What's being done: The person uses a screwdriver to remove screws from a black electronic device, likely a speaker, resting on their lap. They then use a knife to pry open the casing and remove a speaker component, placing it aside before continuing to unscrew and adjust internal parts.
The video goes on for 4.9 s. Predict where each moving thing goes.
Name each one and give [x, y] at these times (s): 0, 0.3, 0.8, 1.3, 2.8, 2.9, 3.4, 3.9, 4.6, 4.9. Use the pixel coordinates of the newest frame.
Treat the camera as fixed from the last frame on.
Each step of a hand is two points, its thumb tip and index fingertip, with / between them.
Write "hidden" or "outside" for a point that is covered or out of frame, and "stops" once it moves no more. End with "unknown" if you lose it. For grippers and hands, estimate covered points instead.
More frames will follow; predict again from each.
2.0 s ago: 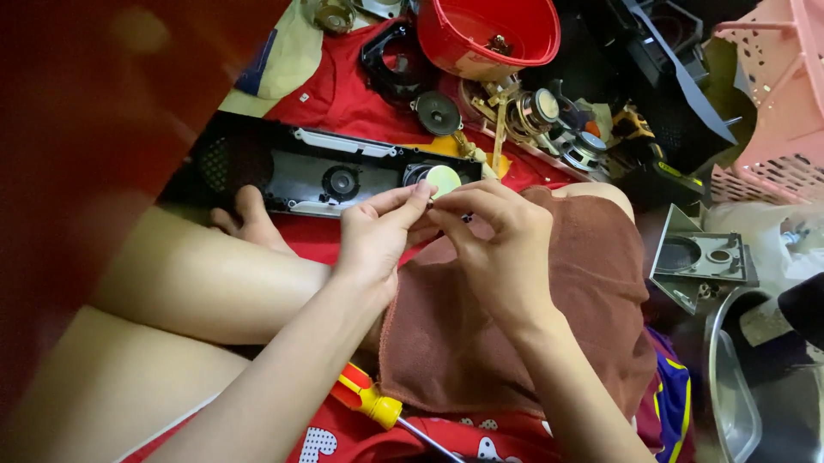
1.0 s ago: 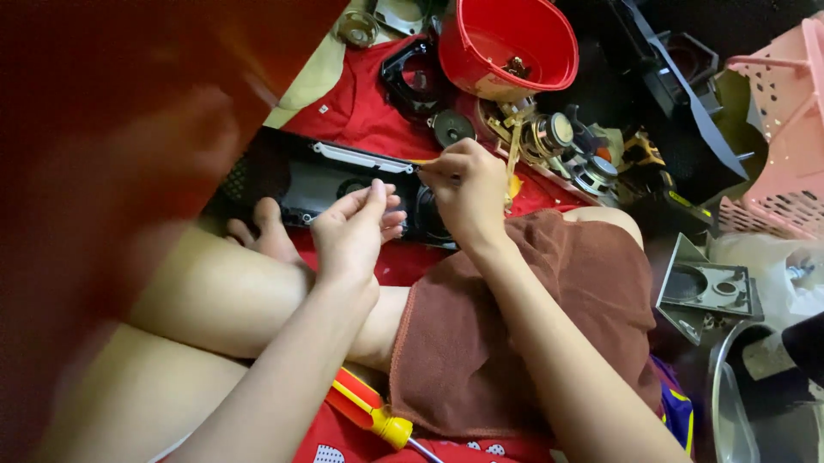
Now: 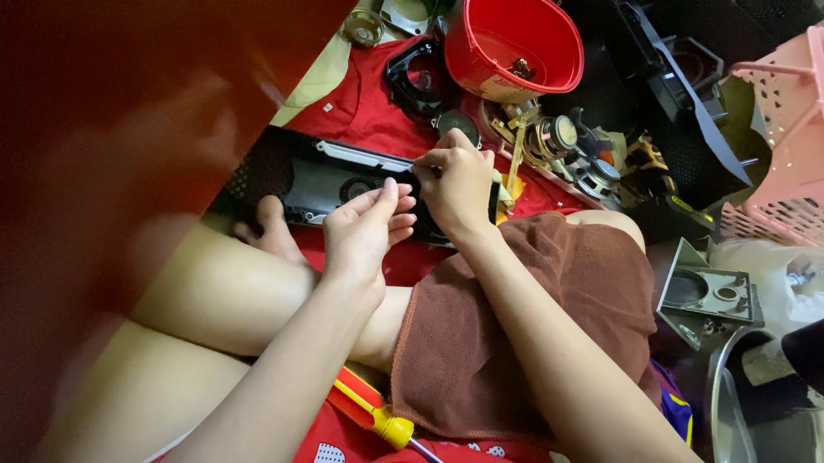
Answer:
left hand: [392, 181]/[403, 188] [391, 183]/[404, 188] [395, 183]/[407, 190] [394, 184]/[408, 193] [395, 180]/[405, 189] [394, 176]/[403, 186] [391, 175]/[397, 185] [400, 182]/[394, 186] [347, 164]/[341, 152] [344, 163]/[335, 157]
right hand: [417, 170]/[415, 167] [418, 170]/[416, 171] [415, 168]/[412, 168] [412, 167]/[412, 170] [415, 170]/[413, 165] [415, 169]/[415, 164] [416, 171]/[415, 163] [417, 169]/[419, 160] [420, 165]/[429, 149] [422, 163]/[433, 149]

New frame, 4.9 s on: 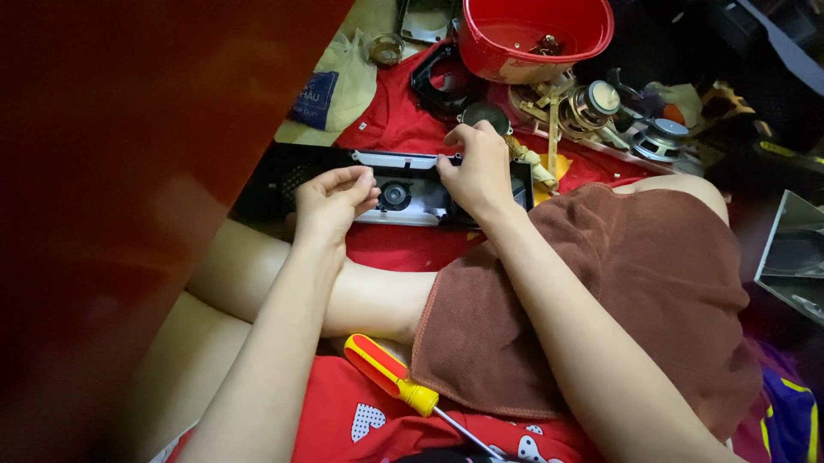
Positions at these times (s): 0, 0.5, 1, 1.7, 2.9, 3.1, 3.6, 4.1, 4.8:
yellow and red screwdriver: [412, 392] [412, 392] [412, 392] [412, 392] [412, 392] [412, 392] [412, 392] [364, 385] [421, 260]
left hand: [369, 175]/[364, 172] [374, 175]/[364, 171] [346, 160]/[336, 154] [355, 150]/[352, 146] [356, 162]/[355, 149] [353, 167]/[353, 151] [358, 171]/[356, 158] [364, 166]/[364, 163] [375, 120]/[395, 153]
right hand: [442, 160]/[448, 145] [444, 159]/[449, 146] [443, 160]/[447, 147] [440, 169]/[444, 147] [439, 173]/[442, 152] [439, 175]/[442, 153] [386, 288]/[420, 288] [378, 415]/[390, 373] [414, 271]/[412, 275]

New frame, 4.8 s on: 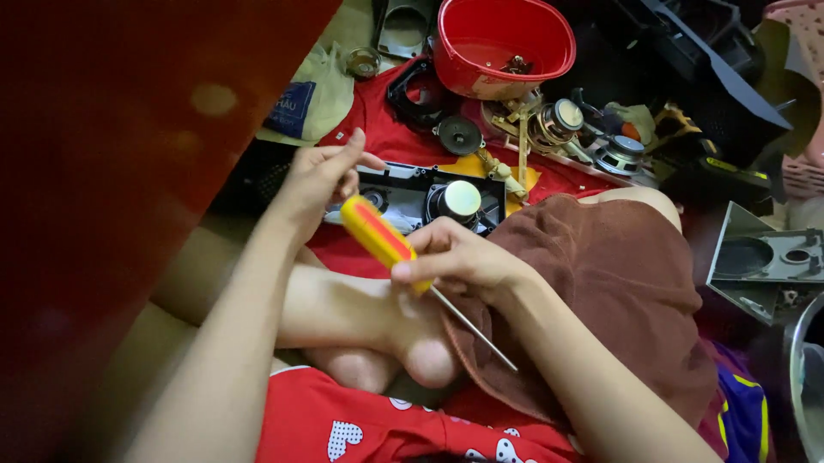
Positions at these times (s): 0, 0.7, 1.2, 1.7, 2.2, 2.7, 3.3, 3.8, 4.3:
yellow and red screwdriver: [407, 265] [506, 178] [502, 125] [472, 130] [472, 134] [475, 133] [474, 132] [470, 133] [450, 111]
left hand: [358, 128]/[378, 161] [376, 165]/[382, 158] [411, 208]/[398, 162] [421, 216]/[401, 172] stops
right hand: [400, 276]/[397, 280] [502, 145]/[480, 162] [482, 110]/[503, 99] [454, 124]/[475, 104] [452, 128]/[475, 107] [457, 127]/[479, 104] [457, 127]/[480, 104] [452, 126]/[470, 107] [431, 128]/[441, 69]

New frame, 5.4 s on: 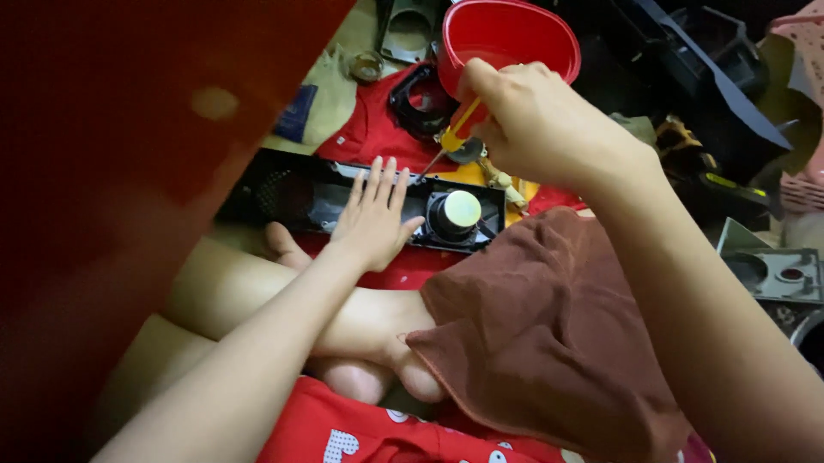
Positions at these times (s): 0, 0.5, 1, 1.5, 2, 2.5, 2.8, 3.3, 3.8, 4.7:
yellow and red screwdriver: [458, 129] [464, 129] [454, 125] [446, 125] [439, 129] [439, 126] [443, 127] [448, 130] [446, 128] [452, 125]
right hand: [495, 128]/[477, 99] [445, 113]/[495, 97] [476, 130]/[452, 80] [435, 136]/[469, 97] [439, 133]/[453, 86] [439, 120]/[468, 65] [435, 114]/[479, 85] [475, 132]/[469, 94] [427, 117]/[483, 96] [472, 134]/[461, 87]

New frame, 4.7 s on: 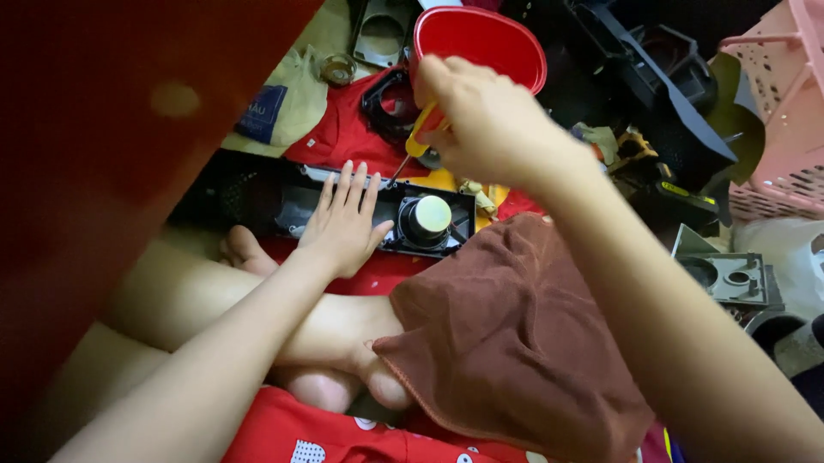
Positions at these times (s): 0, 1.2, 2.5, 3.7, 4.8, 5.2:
yellow and red screwdriver: [424, 131] [409, 140] [404, 119] [330, 131] [326, 128] [299, 118]
right hand: [443, 140]/[433, 94] [406, 126]/[422, 103] [399, 131]/[417, 103] [325, 114]/[354, 104] [318, 114]/[343, 99] [310, 130]/[300, 73]

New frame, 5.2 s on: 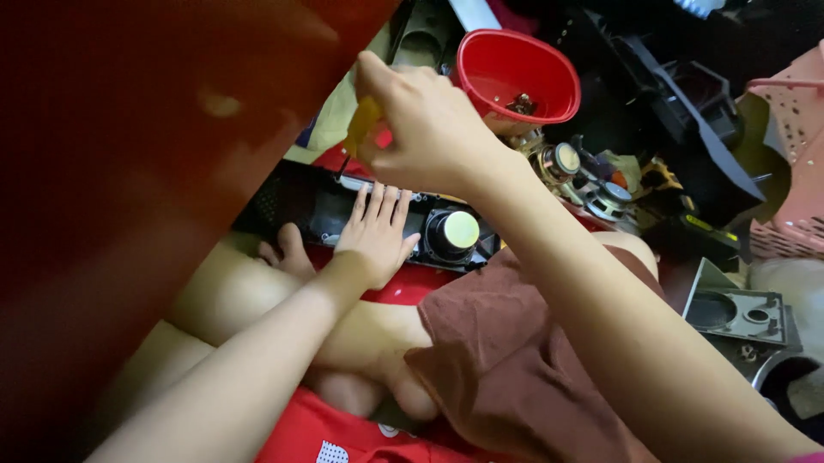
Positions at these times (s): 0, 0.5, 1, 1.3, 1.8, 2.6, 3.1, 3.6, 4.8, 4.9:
yellow and red screwdriver: [360, 131] [352, 126] [346, 118] [354, 131] [337, 126] [341, 122] [345, 135] hidden [347, 130] [352, 128]
right hand: [369, 143]/[367, 91] [364, 138]/[374, 101] [335, 128]/[365, 79] [371, 142]/[359, 89] [329, 133]/[363, 108] [350, 125]/[353, 69] [328, 120]/[378, 112] [319, 121]/[368, 118] [332, 141]/[369, 112] [334, 133]/[374, 113]

